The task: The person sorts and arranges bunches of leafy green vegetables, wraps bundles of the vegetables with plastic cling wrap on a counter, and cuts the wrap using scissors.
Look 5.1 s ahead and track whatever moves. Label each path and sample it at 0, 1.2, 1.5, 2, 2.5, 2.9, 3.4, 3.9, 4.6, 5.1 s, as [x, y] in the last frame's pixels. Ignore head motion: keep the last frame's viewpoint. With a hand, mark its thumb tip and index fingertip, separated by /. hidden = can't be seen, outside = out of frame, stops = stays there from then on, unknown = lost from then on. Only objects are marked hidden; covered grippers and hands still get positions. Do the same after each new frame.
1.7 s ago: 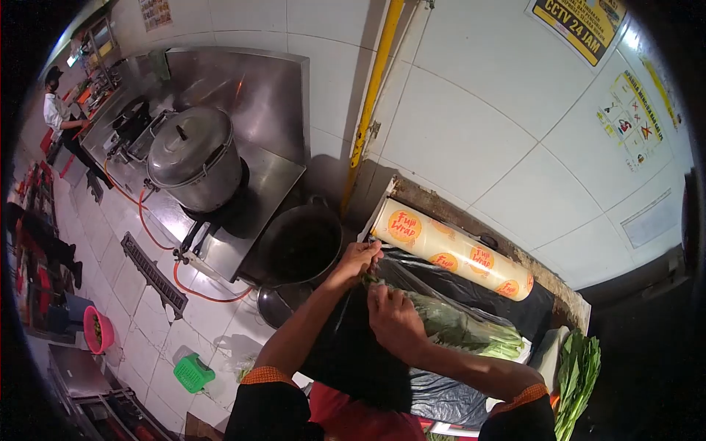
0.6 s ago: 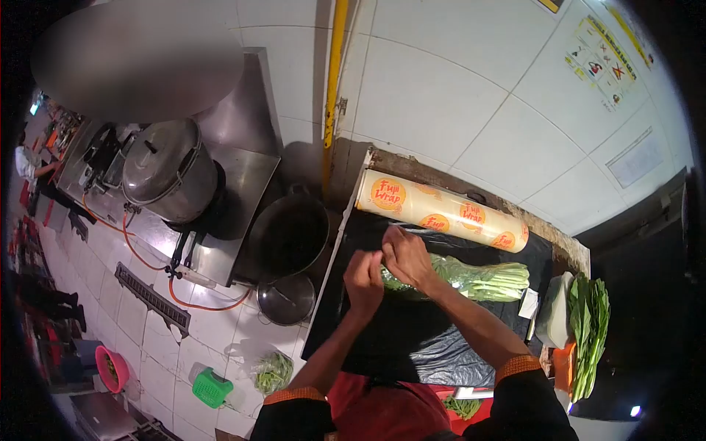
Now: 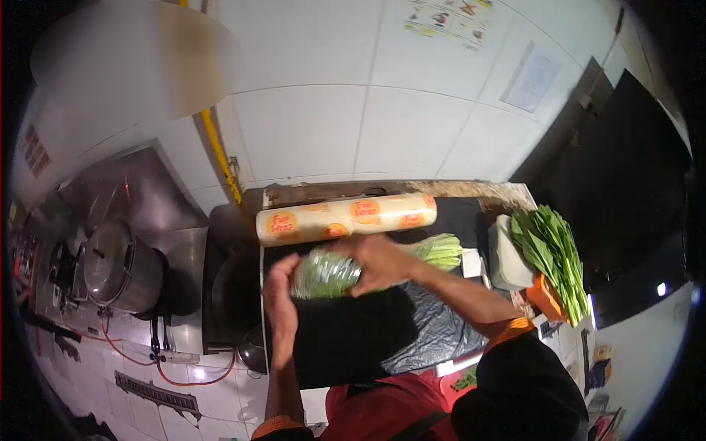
plastic-wrapped bundle of greens: [373, 266] [546, 403] outside outside outside outside outside hidden hidden hidden
left hand: [297, 267]/[298, 254] [537, 401]/[556, 380] outside outside [380, 440]/[375, 436] outside [384, 437]/[379, 434] outside [280, 233]/[263, 235] [255, 206]/[259, 217]
right hand: [351, 291]/[325, 249] outside/[520, 431] outside outside outside outside outside outside [464, 236]/[463, 231] [436, 190]/[428, 197]

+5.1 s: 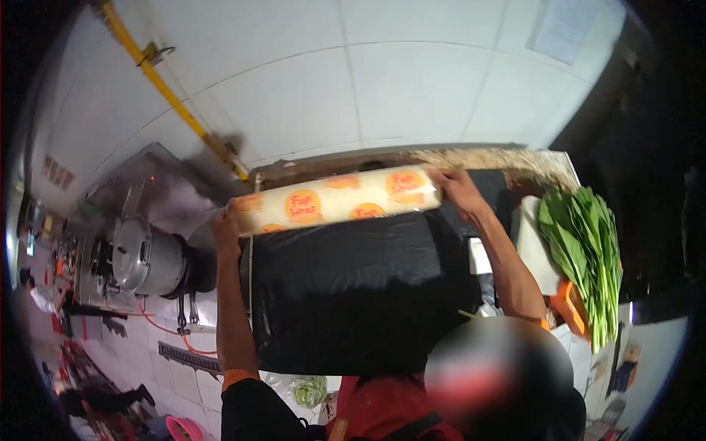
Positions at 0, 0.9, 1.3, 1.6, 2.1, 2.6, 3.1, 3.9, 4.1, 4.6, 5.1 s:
roll of Fuji Wrap cling film: [334, 200] [322, 204] [329, 199] [325, 198] [317, 191] [298, 215] [354, 273] [349, 356] [345, 329] [341, 196] [333, 192]
left hand: [230, 201]/[238, 210] [247, 223]/[246, 219] [251, 208]/[248, 206] [264, 202]/[265, 199] [216, 165]/[220, 163] [191, 343]/[191, 338] [282, 397]/[292, 395] [240, 350]/[245, 350] [249, 314]/[253, 326] [256, 193]/[254, 187] [241, 180]/[240, 194]
right hand: [430, 168]/[423, 175] [411, 193]/[414, 181] [407, 183]/[413, 174] [395, 179]/[395, 176] [406, 110]/[403, 112] [483, 343]/[491, 337] [420, 398]/[420, 393] [443, 373]/[461, 362] [435, 307]/[441, 304] [420, 162]/[425, 174] [540, 229]/[566, 213]

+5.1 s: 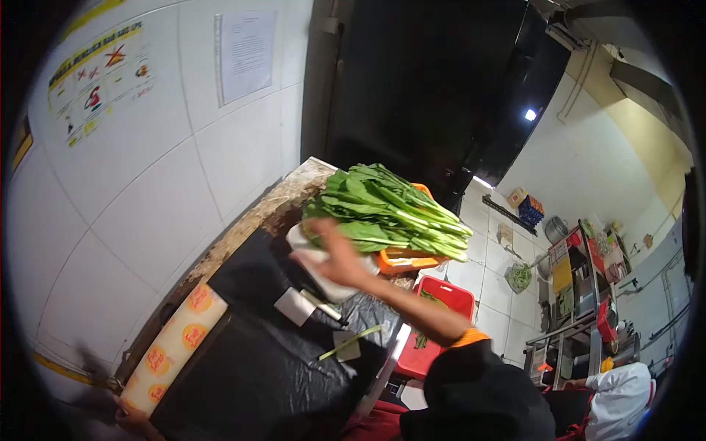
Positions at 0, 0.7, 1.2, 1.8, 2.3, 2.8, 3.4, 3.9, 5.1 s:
loose bunch of leafy greens: [386, 212] [380, 218] [379, 219] [382, 219] [380, 219] [384, 216] [384, 223] [385, 220] [190, 309]
left hand: [112, 393]/[122, 403] [439, 240]/[433, 237] [437, 243]/[427, 238] [430, 223]/[426, 219] [438, 221]/[436, 213] [452, 230]/[440, 210] [437, 230]/[428, 229] [429, 218]/[424, 227] [371, 347]/[319, 358]
right hand: [297, 256]/[308, 223] [453, 223]/[450, 217] [445, 213]/[442, 208] [462, 213]/[456, 203] [457, 223]/[453, 208] [464, 217]/[461, 215] [432, 202]/[435, 209] [441, 209]/[427, 213] [400, 376]/[314, 329]

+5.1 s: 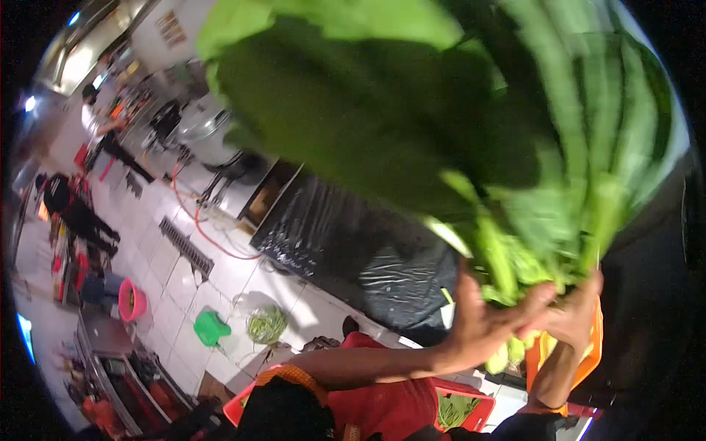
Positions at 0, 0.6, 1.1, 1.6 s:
loose bunch of leafy greens: [485, 143] [351, 227] [368, 237] [376, 229]
single green vegetable stalk: hidden hidden [476, 280] [491, 292]
left hand: [535, 285]/[511, 244] [380, 248]/[368, 251] [373, 265]/[370, 284] [428, 268]/[429, 261]
right hand: [506, 325]/[547, 223] [397, 236]/[404, 231] [496, 315]/[500, 303] [458, 269]/[459, 253]

